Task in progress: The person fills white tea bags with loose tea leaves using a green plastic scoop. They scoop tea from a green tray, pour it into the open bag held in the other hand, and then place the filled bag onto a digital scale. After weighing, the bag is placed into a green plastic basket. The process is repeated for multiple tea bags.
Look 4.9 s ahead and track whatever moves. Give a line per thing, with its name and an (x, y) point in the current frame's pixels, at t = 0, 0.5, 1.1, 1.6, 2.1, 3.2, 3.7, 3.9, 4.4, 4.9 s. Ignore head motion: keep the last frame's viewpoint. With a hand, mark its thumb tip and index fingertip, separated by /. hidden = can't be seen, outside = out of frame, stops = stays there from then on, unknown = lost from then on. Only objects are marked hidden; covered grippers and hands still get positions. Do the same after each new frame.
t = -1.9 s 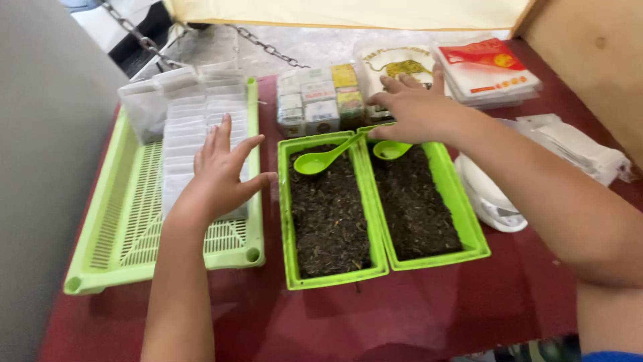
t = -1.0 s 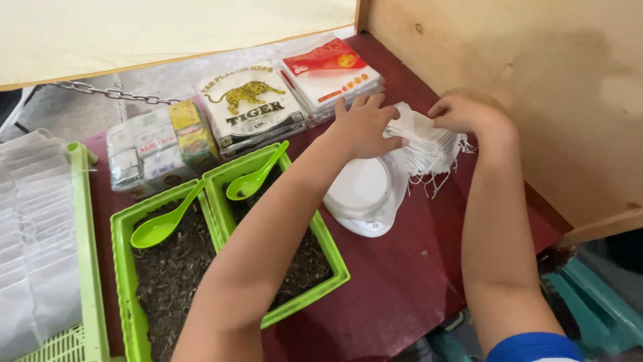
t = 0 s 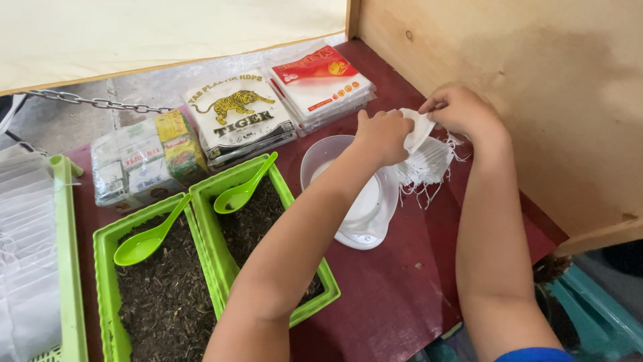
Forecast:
white drawstring tea bag: (418, 129) (385, 110) (219, 228) (145, 273) (149, 265) (140, 248) (152, 224) (153, 216) (157, 228) (154, 222)
left hand: (402, 153)/(408, 134) (368, 126)/(367, 121) (202, 235)/(199, 237) (112, 263)/(122, 264) (129, 266)/(128, 269) (118, 279)/(95, 199) (131, 255)/(126, 212) (129, 255)/(128, 218) (130, 258)/(123, 225) (134, 255)/(127, 228)
right hand: (430, 117)/(423, 110) (398, 118)/(386, 100) (225, 222)/(222, 216) (160, 249)/(159, 247) (163, 256)/(148, 252) (168, 248)/(165, 238) (177, 231)/(182, 221) (183, 226)/(188, 218) (184, 229)/(189, 223) (187, 232)/(190, 226)

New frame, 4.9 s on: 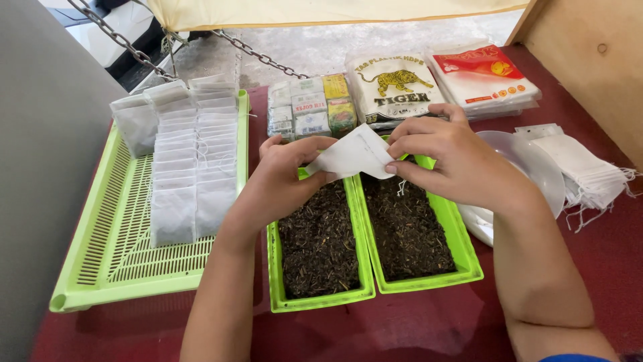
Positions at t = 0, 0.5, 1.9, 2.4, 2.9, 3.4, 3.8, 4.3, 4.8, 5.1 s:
white drawstring tea bag: (355, 155) (357, 153) (357, 152) (357, 148) (356, 163) (350, 165) (358, 170) (358, 170) (357, 168) (351, 167)
left hand: (335, 177)/(342, 152) (332, 180)/(334, 137) (316, 170)/(337, 148) (379, 194)/(353, 111) (379, 187)/(355, 123) (367, 175)/(354, 133) (368, 182)/(363, 138) (369, 191)/(360, 136) (370, 187)/(358, 137) (365, 175)/(355, 144)
right hand: (390, 169)/(390, 166) (395, 163)/(400, 160) (394, 159)/(397, 159) (378, 165)/(376, 162) (364, 178)/(362, 178) (369, 168)/(354, 168) (371, 183)/(366, 164) (372, 183)/(366, 166) (369, 178)/(364, 164) (389, 139)/(372, 133)

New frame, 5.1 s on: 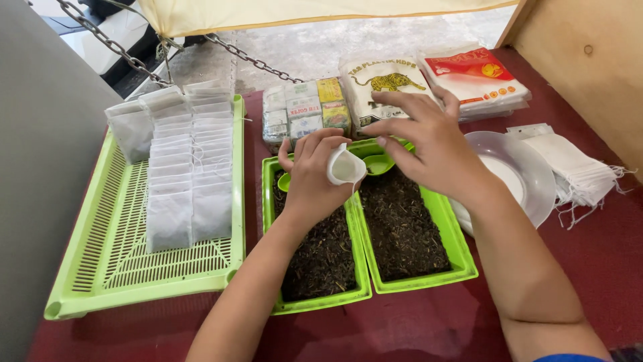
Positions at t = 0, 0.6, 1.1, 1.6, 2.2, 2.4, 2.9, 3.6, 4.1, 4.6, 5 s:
white drawstring tea bag: (346, 169) (341, 167) (332, 162) (297, 149) (318, 156) (328, 159) (333, 163) (336, 165) (338, 169) (340, 174) (344, 173)
green plastic scoop: (382, 163) (386, 162) (380, 164) (370, 169) (390, 168) (393, 171) (396, 175) (407, 153) (390, 137) (367, 144) (409, 157)
left hand: (359, 177)/(349, 146) (356, 175)/(345, 146) (356, 166)/(340, 139) (330, 152)/(308, 126) (345, 162)/(329, 133) (353, 171)/(339, 141) (355, 176)/(342, 141) (354, 181)/(344, 146) (361, 185)/(345, 150) (364, 184)/(351, 150) (367, 180)/(357, 156)
right hand: (381, 140)/(365, 135) (423, 156)/(408, 143) (401, 155)/(395, 151) (379, 167)/(374, 165) (396, 161)/(391, 159) (399, 160)/(395, 162) (401, 159)/(402, 158) (434, 128)/(427, 129) (420, 110)/(425, 114) (391, 149)/(388, 146) (422, 135)/(424, 139)

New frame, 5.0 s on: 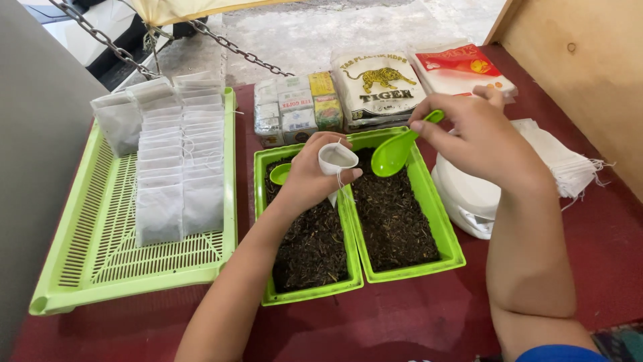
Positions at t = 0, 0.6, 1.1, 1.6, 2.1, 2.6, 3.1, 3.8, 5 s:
green plastic scoop: (400, 147) (382, 184) (388, 191) (399, 146) (376, 126) (385, 125) (400, 201) (394, 171) (364, 128)
right hand: (412, 126)/(415, 131) (385, 169)/(381, 166) (391, 171)/(386, 170) (419, 111)/(421, 120) (404, 110)/(400, 110) (421, 115)/(421, 116) (400, 185)/(390, 184) (413, 144)/(405, 151) (397, 126)/(397, 122)

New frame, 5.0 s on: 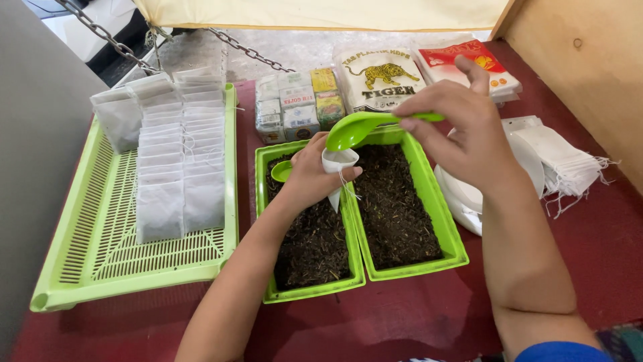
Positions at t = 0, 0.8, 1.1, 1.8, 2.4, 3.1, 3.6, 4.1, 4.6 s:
green plastic scoop: (366, 124) (389, 217) (399, 184) (381, 127) (405, 130) (384, 176) (396, 130) (360, 124) (379, 179)
left hand: (360, 170)/(348, 144) (354, 162)/(343, 142) (355, 166)/(348, 146) (364, 180)/(358, 155) (357, 168)/(351, 147) (362, 173)/(353, 146) (356, 179)/(355, 152) (357, 172)/(354, 148) (354, 168)/(349, 145)
right hand: (400, 122)/(400, 117) (382, 202)/(386, 204) (407, 155)/(404, 161) (409, 100)/(408, 103) (425, 111)/(425, 113) (391, 154)/(387, 159) (425, 99)/(421, 102) (395, 132)/(390, 130) (386, 163)/(382, 165)

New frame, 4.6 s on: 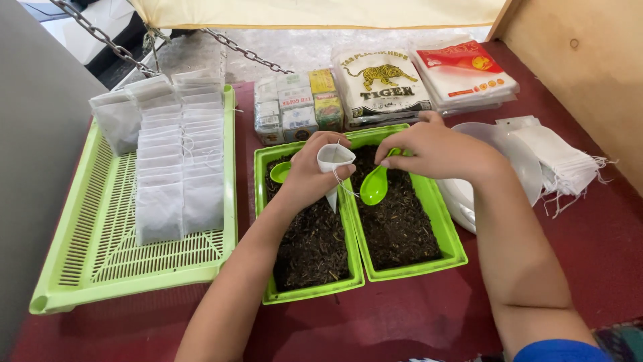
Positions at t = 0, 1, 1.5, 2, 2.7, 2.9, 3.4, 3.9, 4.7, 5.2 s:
white drawstring tea bag: (335, 167) (338, 168) (336, 168) (333, 170) (334, 171) (334, 170) (337, 175) (328, 167) (338, 168) (336, 138)
green plastic scoop: (378, 180) (389, 131) (360, 126) (393, 146) (399, 196) (400, 172) (368, 121) (384, 120) (373, 176) (373, 176)
left hand: (353, 169)/(348, 146) (357, 175)/(351, 151) (355, 170)/(345, 143) (350, 167)/(347, 143) (352, 170)/(348, 147) (352, 170)/(350, 147) (358, 180)/(350, 148) (346, 159)/(346, 141) (316, 142)/(345, 120) (353, 169)/(340, 139)
right hand: (385, 164)/(381, 166) (418, 101)/(414, 104) (404, 131)/(395, 127) (407, 128)/(404, 128) (405, 167)/(397, 172) (421, 138)/(410, 146) (400, 108)/(393, 96) (413, 102)/(409, 98) (349, 190)/(347, 177) (348, 164)/(342, 153)

